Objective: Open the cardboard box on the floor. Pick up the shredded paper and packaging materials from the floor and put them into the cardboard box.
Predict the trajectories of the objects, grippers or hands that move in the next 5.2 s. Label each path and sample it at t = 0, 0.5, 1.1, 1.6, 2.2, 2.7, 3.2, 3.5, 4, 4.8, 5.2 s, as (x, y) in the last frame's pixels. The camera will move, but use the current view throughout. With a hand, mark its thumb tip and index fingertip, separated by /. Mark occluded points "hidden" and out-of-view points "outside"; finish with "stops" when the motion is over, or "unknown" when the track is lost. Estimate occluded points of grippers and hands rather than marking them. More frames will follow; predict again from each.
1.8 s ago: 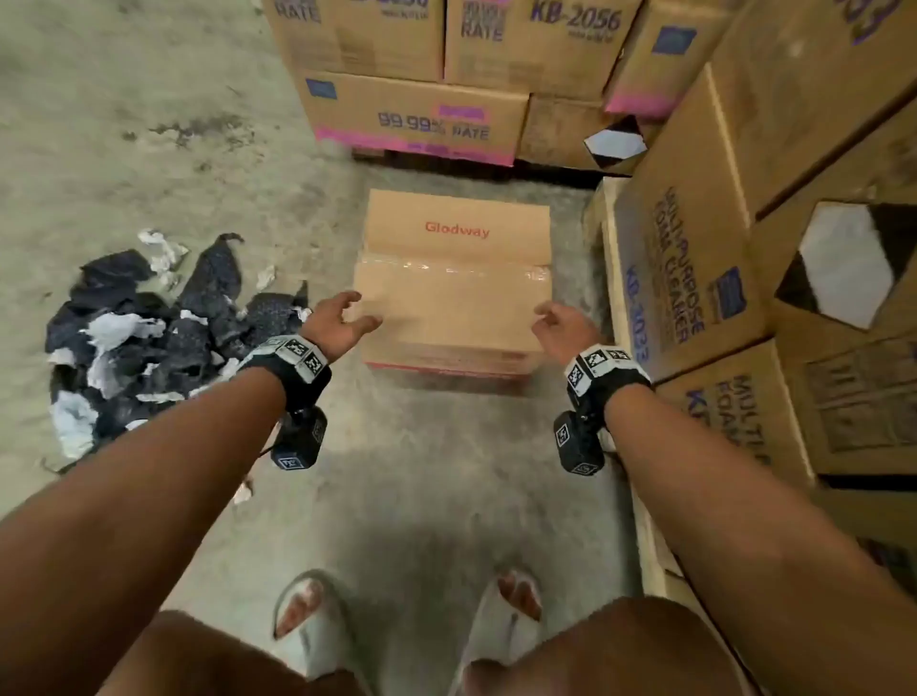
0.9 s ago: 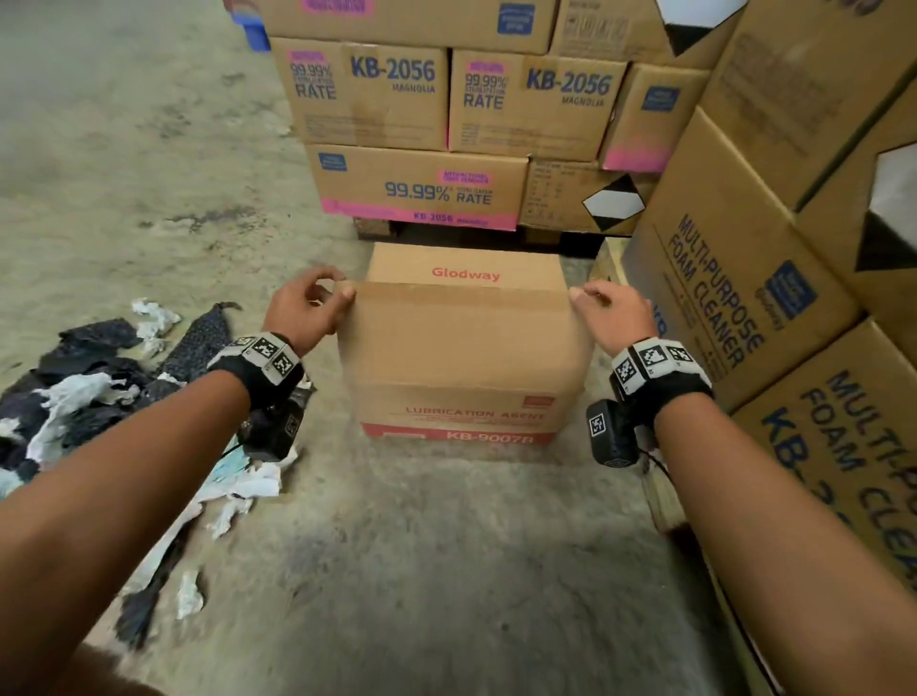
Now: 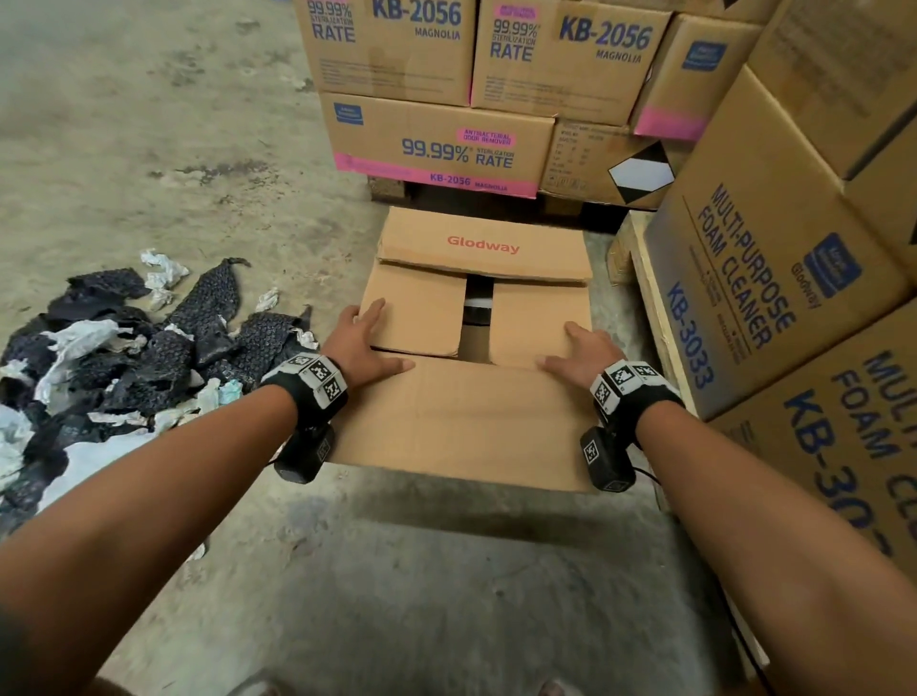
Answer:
brown Glodway cardboard box: (473, 337) (475, 341) (480, 344) (478, 337) (477, 336) (478, 330) (471, 327) (479, 338) (483, 335) (475, 319) (475, 319)
left hand: (411, 363)/(379, 302) (424, 334)/(395, 288) (430, 337)/(401, 290) (431, 337)/(401, 291) (458, 344)/(467, 326) (440, 298)/(443, 277) (357, 311)/(336, 280) (414, 378)/(381, 322) (415, 379)/(367, 305) (322, 282)/(311, 261) (96, 289)/(102, 281)
right hand: (536, 362)/(565, 335) (573, 298)/(577, 278) (573, 222)/(555, 214) (535, 242)/(539, 204) (511, 324)/(490, 310) (526, 288)/(529, 255) (584, 279)/(573, 252) (626, 307)/(617, 265) (593, 356)/(623, 319) (478, 276)/(483, 257) (230, 266)/(229, 251)

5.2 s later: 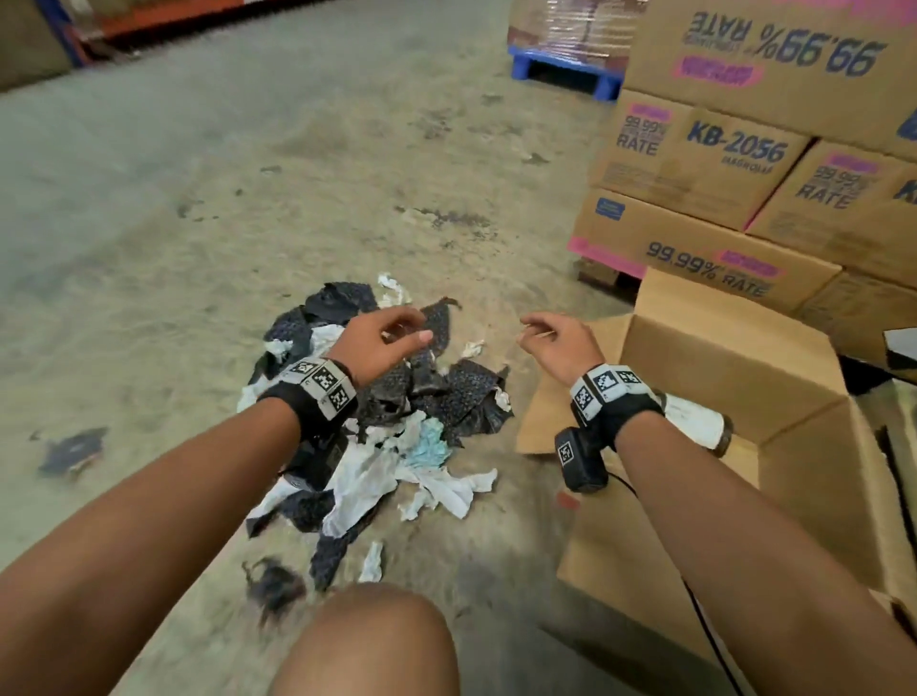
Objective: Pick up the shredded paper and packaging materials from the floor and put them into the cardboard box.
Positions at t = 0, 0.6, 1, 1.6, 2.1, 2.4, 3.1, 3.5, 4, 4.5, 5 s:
large bunch of black bubble wrap and white paper: (365, 416) (365, 416) (348, 450) (345, 448) (391, 347) (471, 282) (725, 381) (702, 443) (702, 462) stops
left hand: (430, 337)/(426, 327) (321, 457)/(279, 409) (381, 501)/(334, 446) (347, 467)/(315, 473) (370, 376)/(342, 358) (436, 314)/(423, 294) (710, 382)/(675, 381) (688, 440)/(662, 400) (686, 459)/(681, 424) (706, 421)/(690, 379) (690, 417)/(681, 388)
right hand: (520, 340)/(517, 324) (334, 403)/(331, 350) (361, 455)/(328, 407) (368, 422)/(359, 395) (409, 327)/(408, 296) (498, 260)/(504, 228) (762, 374)/(770, 361) (719, 451)/(723, 411) (725, 484)/(722, 448) (751, 415)/(746, 374) (732, 434)/(710, 437)

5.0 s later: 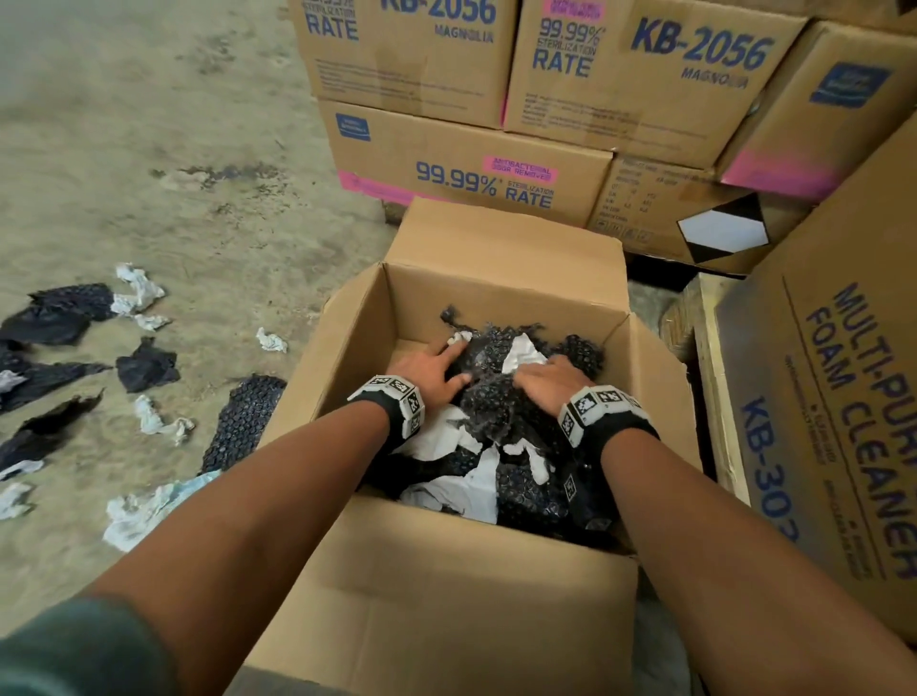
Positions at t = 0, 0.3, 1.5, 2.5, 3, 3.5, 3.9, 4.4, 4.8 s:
bunch of white and light blue paper: (150, 512) (150, 512) (150, 512) (145, 494) (141, 514) (79, 416) (297, 268) (512, 399) (515, 399)
left hand: (469, 376)/(465, 340) (463, 375)/(457, 352) outside outside (23, 576)/(4, 582) outside (209, 287)/(226, 290) (476, 368)/(476, 351) (479, 388)/(477, 369)
right hand: (506, 388)/(495, 394) (517, 402)/(518, 364) (117, 546)/(151, 469) (124, 528)/(137, 458) (123, 539)/(141, 495) (59, 436)/(94, 388) (288, 292)/(323, 252) (504, 430)/(529, 363) (520, 414)/(532, 372)

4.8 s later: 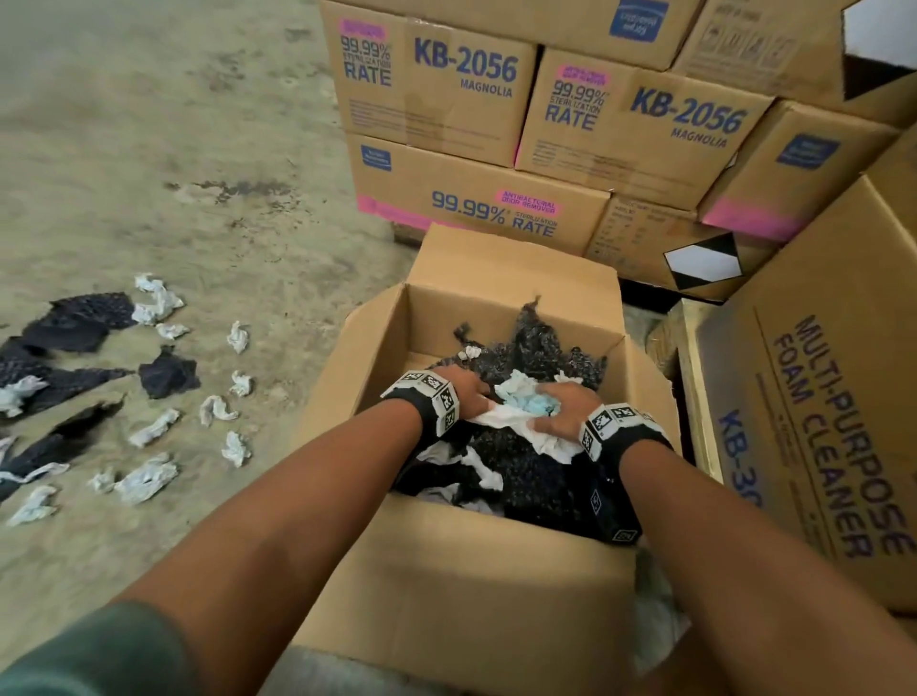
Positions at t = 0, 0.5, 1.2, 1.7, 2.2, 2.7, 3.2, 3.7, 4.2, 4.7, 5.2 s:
bunch of white and light blue paper: (523, 409) (449, 415) stops
black bubble wrap strip with white paper scraps: (54, 445) (54, 445) (54, 445) (54, 445) (54, 445) (54, 445) (99, 364) (89, 398) (89, 423) (88, 419) (92, 343)
small black wrap scrap with white paper: (168, 375) (168, 375) (168, 375) (168, 375) (168, 375) (168, 375) (157, 370) (142, 399) (139, 419) (149, 403) (166, 319)
left hand: (494, 399)/(489, 382) (382, 307)/(379, 299) outside outside (56, 491)/outside (80, 421)/(23, 357) (72, 376)/(77, 355) (67, 430)/(66, 395) (43, 473)/(38, 446) (55, 443)/(41, 428) (52, 358)/(43, 341)
right hand: (529, 422)/(537, 386) (474, 319)/(457, 312) (49, 372)/(45, 369) (100, 397)/(124, 370) (117, 479)/(194, 406) (121, 418)/(147, 343) (153, 391)/(156, 373) (128, 412)/(144, 381) (141, 436)/(133, 408) (148, 414)/(154, 391) (155, 329)/(176, 310)

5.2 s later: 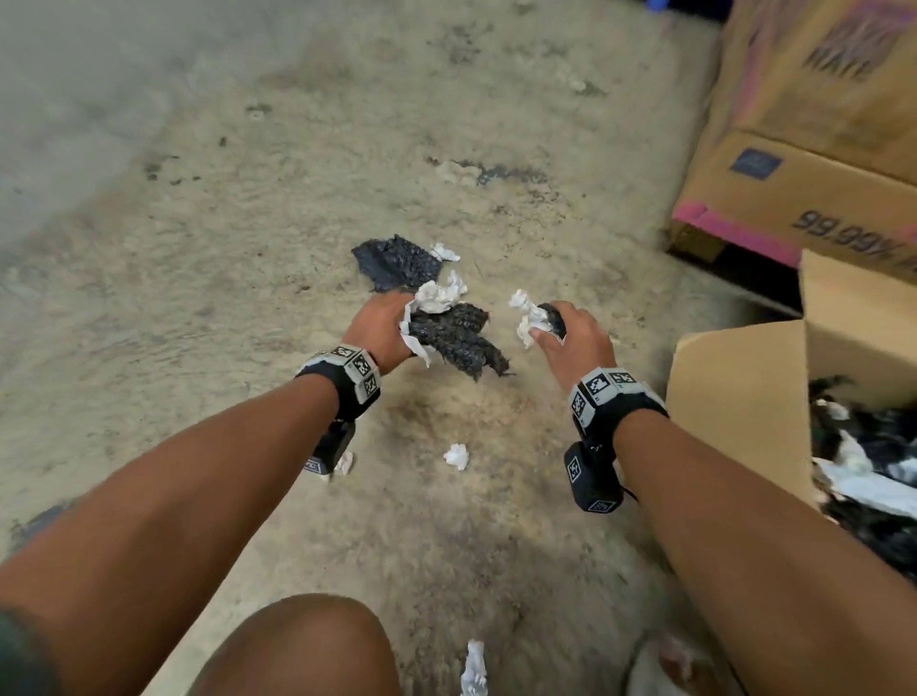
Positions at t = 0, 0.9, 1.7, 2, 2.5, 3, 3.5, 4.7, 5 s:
black bubble wrap strip with white paper scraps: (451, 330) (821, 387) (916, 496) outside (845, 460) (874, 448) (884, 506) hidden hidden
small black wrap scrap with white paper: (539, 319) outside outside outside hidden hidden hidden hidden hidden
left hand: (427, 342)/(413, 321) (808, 373)/(824, 330) outside outside (885, 530)/(852, 478) outside/(887, 488) (872, 394)/(836, 372) (469, 633)/(444, 616) (387, 491)/(371, 493)
right hand: (534, 329)/(546, 310) outside outside outside outside outside outside/(899, 403) (462, 488)/(451, 453) (471, 465)/(464, 462)

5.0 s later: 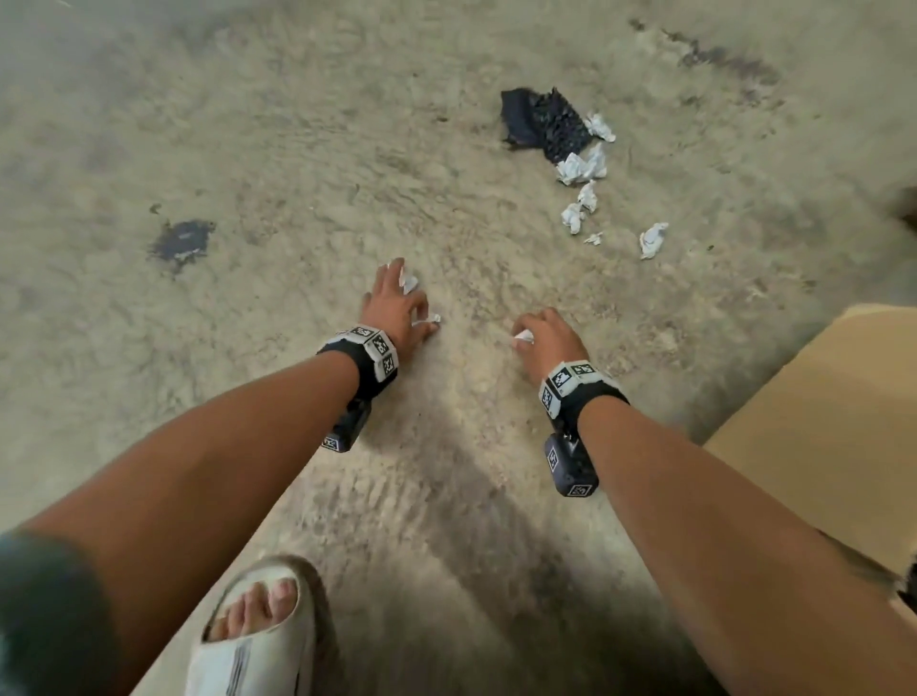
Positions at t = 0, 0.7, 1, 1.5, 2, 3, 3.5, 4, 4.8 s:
wide piece of black bubble wrap: (545, 122) (545, 122) (545, 122) (558, 123) (585, 130) (630, 172) (606, 240) (703, 205) outside
wad of crumpled white paper: (582, 166) (582, 166) (582, 166) (573, 180) (580, 196) (657, 227) (689, 236) (833, 209) outside
left hand: (434, 326)/(419, 322) (536, 209)/(525, 205) (540, 125)/(540, 122) (583, 147)/(603, 106) (607, 151)/(614, 142) (640, 169)/(630, 166) (610, 263)/(609, 246) (722, 221)/(702, 224) outside
right hand: (521, 340)/(517, 335) (645, 243)/(647, 245) (574, 204)/(634, 167) (568, 195)/(578, 173) (574, 212)/(578, 208) (655, 235)/(664, 237) (686, 246)/(694, 248) (820, 220)/(837, 218) outside

